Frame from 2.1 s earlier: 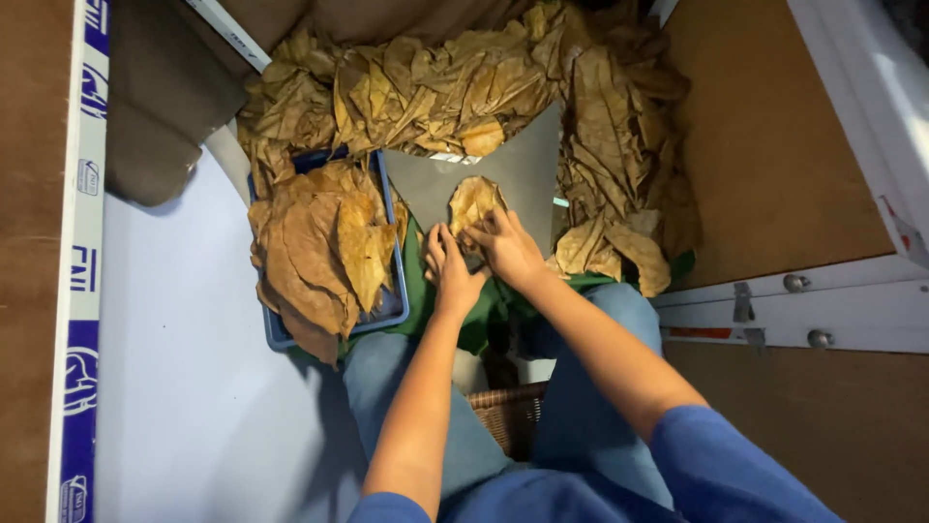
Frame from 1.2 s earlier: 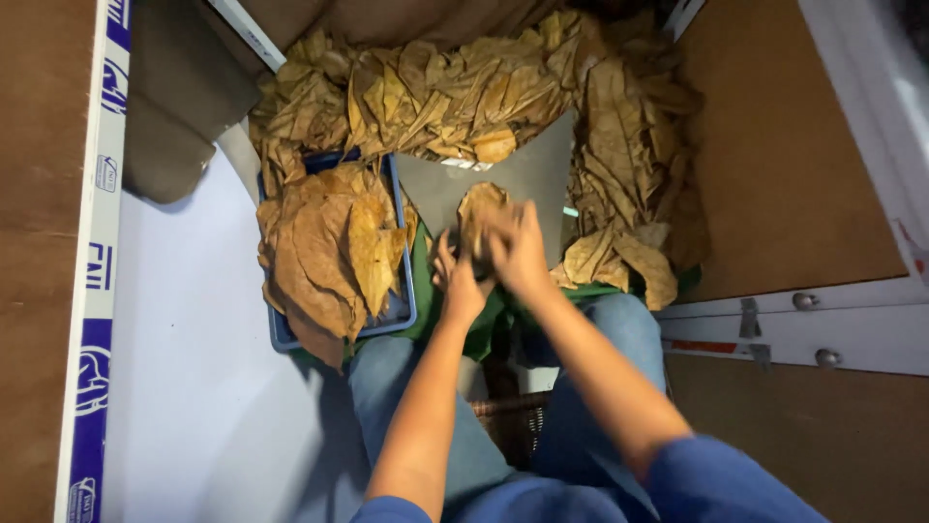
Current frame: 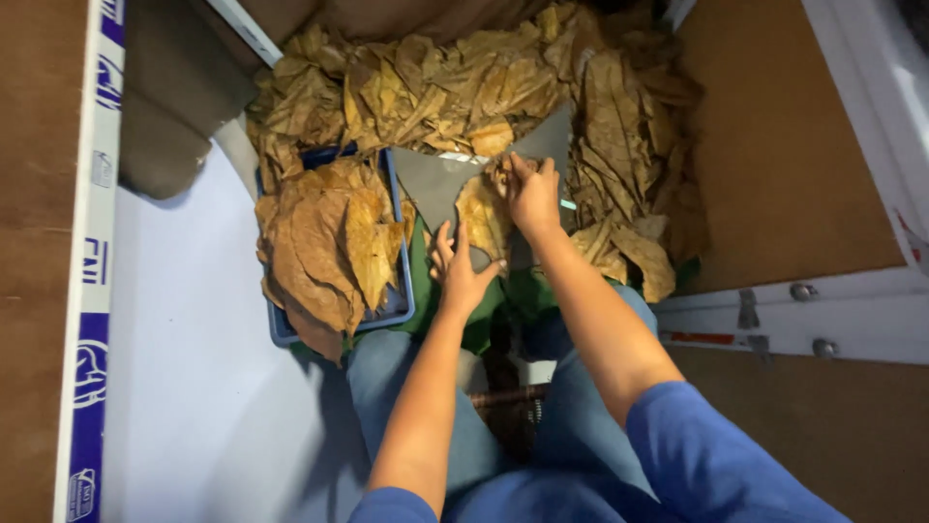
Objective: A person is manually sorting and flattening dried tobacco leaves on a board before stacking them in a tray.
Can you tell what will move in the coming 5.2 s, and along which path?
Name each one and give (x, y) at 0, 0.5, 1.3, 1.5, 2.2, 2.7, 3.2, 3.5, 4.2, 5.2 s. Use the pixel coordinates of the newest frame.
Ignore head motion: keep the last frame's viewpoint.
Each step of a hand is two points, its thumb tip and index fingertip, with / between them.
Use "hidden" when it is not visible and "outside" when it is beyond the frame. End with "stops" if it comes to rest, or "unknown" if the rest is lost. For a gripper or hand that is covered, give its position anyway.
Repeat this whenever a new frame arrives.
stained orange wiping cloth: (507, 177) (493, 253) (480, 177) (487, 179) (477, 228) (458, 183) (487, 252) (484, 235) (474, 169) (497, 196)
right hand: (511, 179)/(513, 158) (493, 257)/(483, 245) (484, 184)/(477, 166) (493, 177)/(494, 161) (488, 232)/(479, 222) (463, 187)/(458, 169) (492, 256)/(485, 245) (490, 242)/(481, 231) (481, 165)/(485, 153) (499, 206)/(497, 187)

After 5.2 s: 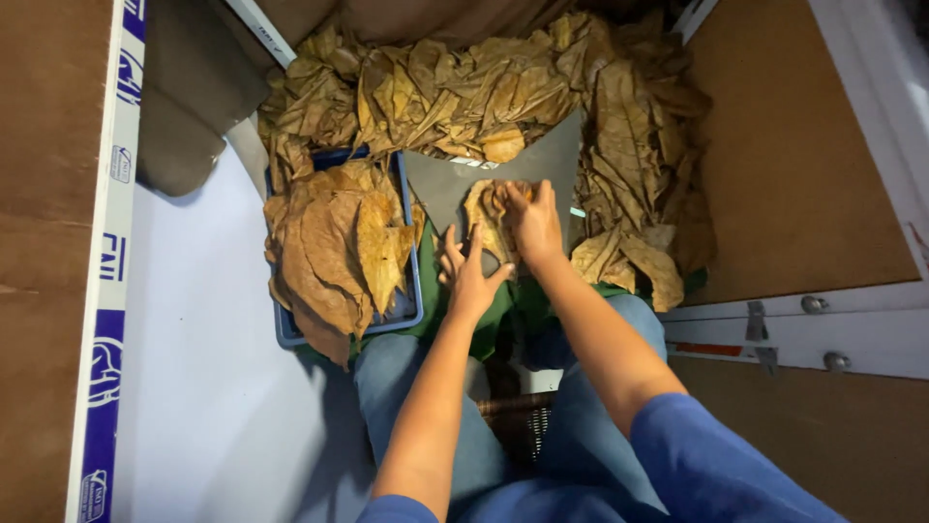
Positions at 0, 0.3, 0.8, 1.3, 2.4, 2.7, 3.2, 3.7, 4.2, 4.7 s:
stained orange wiping cloth: (508, 202) (512, 171) (505, 264) (491, 204) (491, 240) (482, 206) (495, 188) (502, 240) (527, 176) (545, 179)
left hand: (511, 269)/(479, 225) (511, 267)/(472, 225) (496, 278)/(467, 230) (510, 268)/(470, 218) (503, 276)/(463, 230) (508, 270)/(462, 231) (507, 268)/(474, 226) (504, 272)/(464, 227) (505, 265)/(462, 224) (506, 258)/(456, 238)
right hand: (509, 212)/(509, 193) (525, 169)/(535, 150) (506, 266)/(501, 248) (494, 216)/(485, 197) (491, 239)/(479, 230) (482, 219)/(472, 206) (506, 188)/(509, 165) (508, 242)/(502, 226) (528, 181)/(530, 161) (473, 235)/(466, 226)

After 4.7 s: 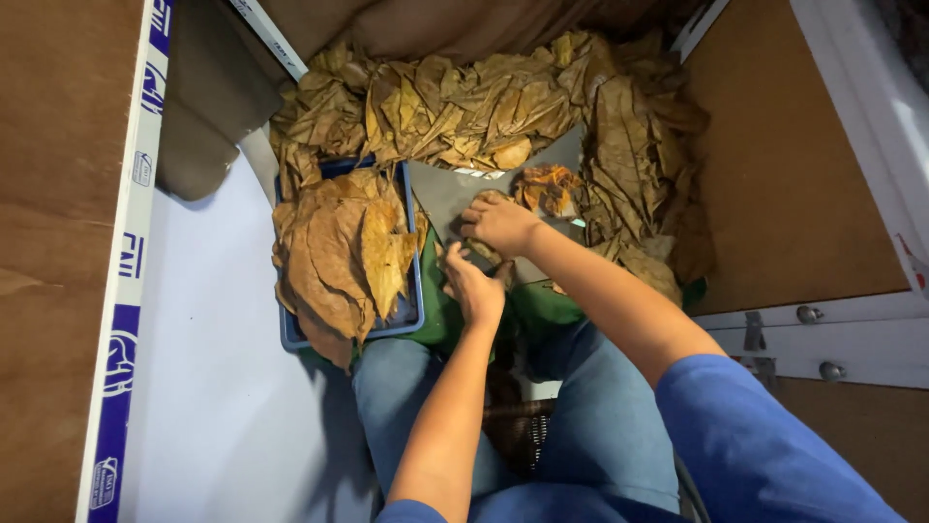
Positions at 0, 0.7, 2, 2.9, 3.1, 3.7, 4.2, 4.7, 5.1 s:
stained orange wiping cloth: (547, 190) (547, 190) (503, 248) (515, 186) (503, 245) (495, 240) (476, 205) (508, 275) (506, 251)
left hand: (508, 266)/(460, 246) (519, 288)/(526, 267) (495, 279)/(478, 235) (500, 276)/(486, 240) (504, 277)/(490, 242) (495, 282)/(454, 232) (499, 275)/(476, 247) (487, 285)/(486, 240) (497, 282)/(484, 240)
right hand: (477, 244)/(470, 234) (536, 226)/(523, 209) (508, 272)/(500, 256) (516, 195)/(509, 171) (510, 259)/(494, 238) (494, 262)/(478, 240) (478, 228)/(464, 189) (513, 291)/(501, 267) (508, 272)/(505, 240)

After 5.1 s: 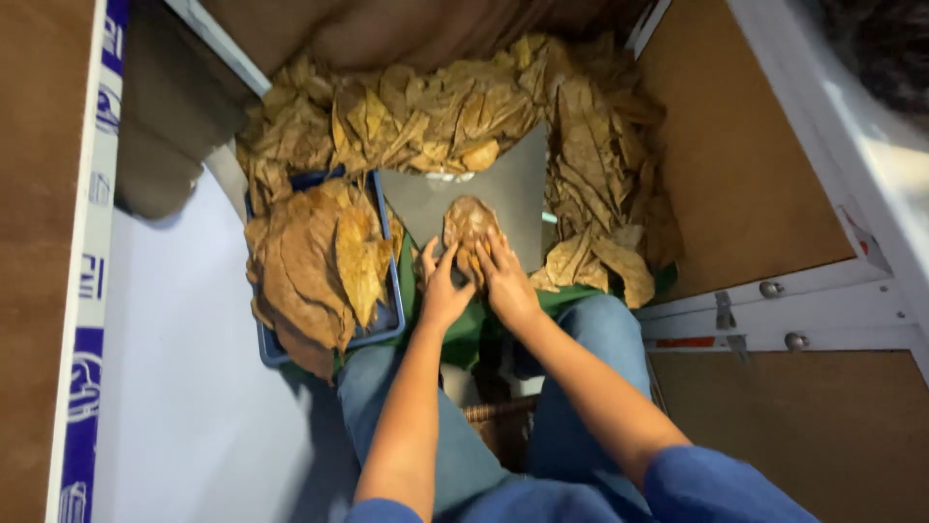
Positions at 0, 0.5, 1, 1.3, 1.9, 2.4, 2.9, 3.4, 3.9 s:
stained orange wiping cloth: (480, 254) (473, 208) (474, 253) (474, 276) (447, 216) (479, 245) (476, 254) (478, 200) (474, 276)
right hand: (483, 274)/(478, 243) (484, 226)/(470, 193) (485, 260)/(466, 248) (478, 286)/(463, 258) (449, 240)/(441, 209) (486, 251)/(474, 228) (482, 267)/(475, 246) (494, 219)/(481, 192) (479, 288)/(459, 264)

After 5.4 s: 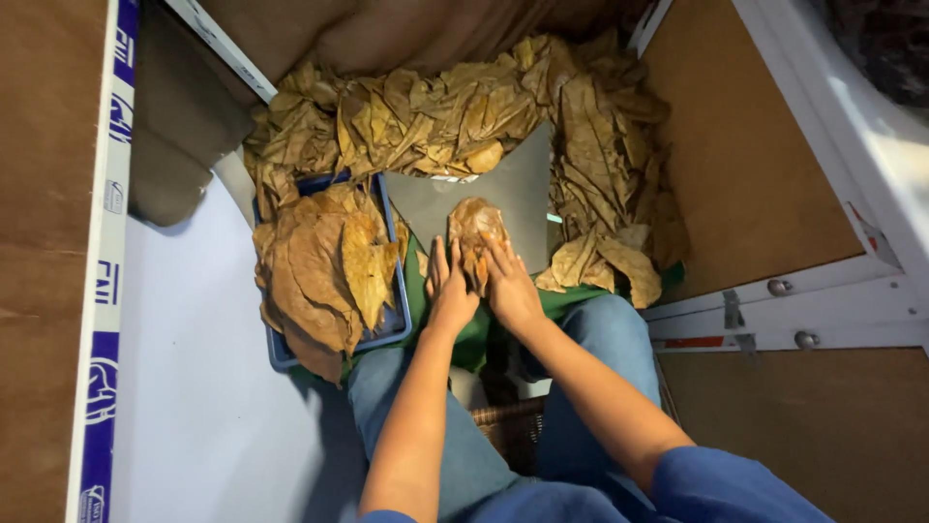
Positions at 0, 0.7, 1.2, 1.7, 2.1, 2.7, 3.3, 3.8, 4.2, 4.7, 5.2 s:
oval tan tobacco leaf: (476, 235) (475, 239) (477, 236) (466, 237) (473, 237) (474, 236) (473, 241) (473, 234) (472, 236) (466, 236) (448, 214)
stained orange wiping cloth: (485, 259) (487, 195) (474, 269) (454, 222) (481, 205) (470, 245) (473, 202) (483, 262) (500, 201) (515, 189) (515, 189)
left hand: (477, 291)/(455, 239) (484, 275)/(458, 241) (473, 291)/(443, 241) (483, 287)/(442, 241) (484, 286)/(460, 241) (474, 296)/(433, 235) (485, 285)/(459, 244) (471, 291)/(449, 232) (482, 282)/(466, 241) (466, 266)/(455, 242) (466, 273)/(433, 241)
right hand: (490, 281)/(483, 248) (502, 200)/(491, 170) (485, 295)/(469, 252) (460, 241)/(452, 205) (487, 210)/(478, 183) (467, 268)/(464, 229) (488, 210)/(472, 184) (489, 289)/(487, 245) (507, 225)/(503, 180) (499, 280)/(469, 229) (447, 230)/(441, 207)

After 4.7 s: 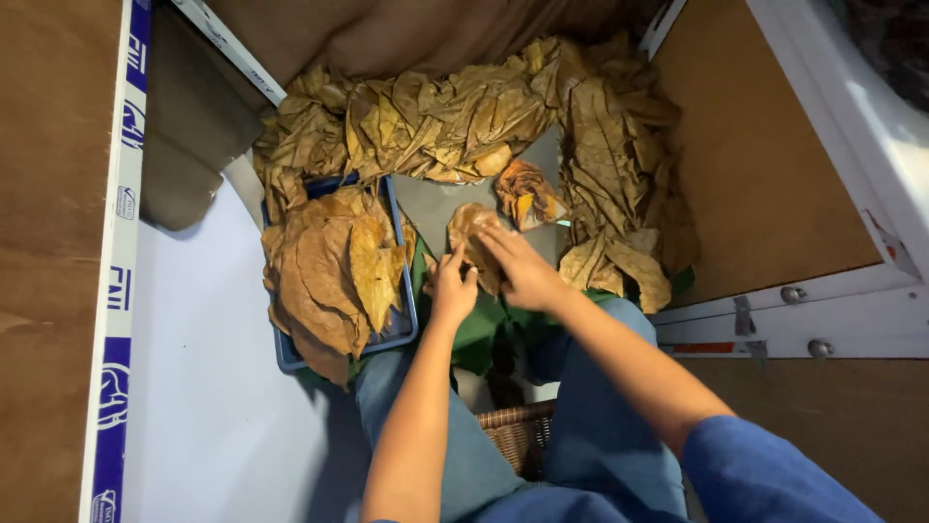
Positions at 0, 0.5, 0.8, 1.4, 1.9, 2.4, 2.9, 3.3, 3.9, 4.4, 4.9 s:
oval tan tobacco leaf: (475, 240) (457, 218) (329, 231) (315, 255) stops
stained orange wiping cloth: (528, 195) (528, 195) (528, 195) (528, 195) (528, 195) (528, 195) (528, 195) (528, 195) (528, 195) (522, 186) (505, 244)
small narrow tobacco leaf: hidden hidden hidden hidden hidden (486, 128) (474, 125) (459, 152) (481, 241) (493, 240) (495, 237)
left hand: (475, 270)/(464, 245) (475, 278)/(442, 245) (481, 281)/(466, 251) (482, 281)/(470, 253) (480, 280)/(470, 251) (480, 278)/(470, 251) (480, 279)/(469, 251) (483, 281)/(470, 250) (477, 286)/(480, 256) (494, 276)/(486, 256) (491, 270)/(478, 245)
right hand: (508, 286)/(478, 234) (457, 235)/(450, 212) (338, 259)/(321, 237) (397, 232)/(389, 198) (485, 146)/(479, 138) (477, 148)/(473, 142) (463, 154)/(456, 154) (462, 200)/(450, 203) (522, 234)/(504, 221) (534, 208)/(524, 182) (516, 267)/(506, 243)

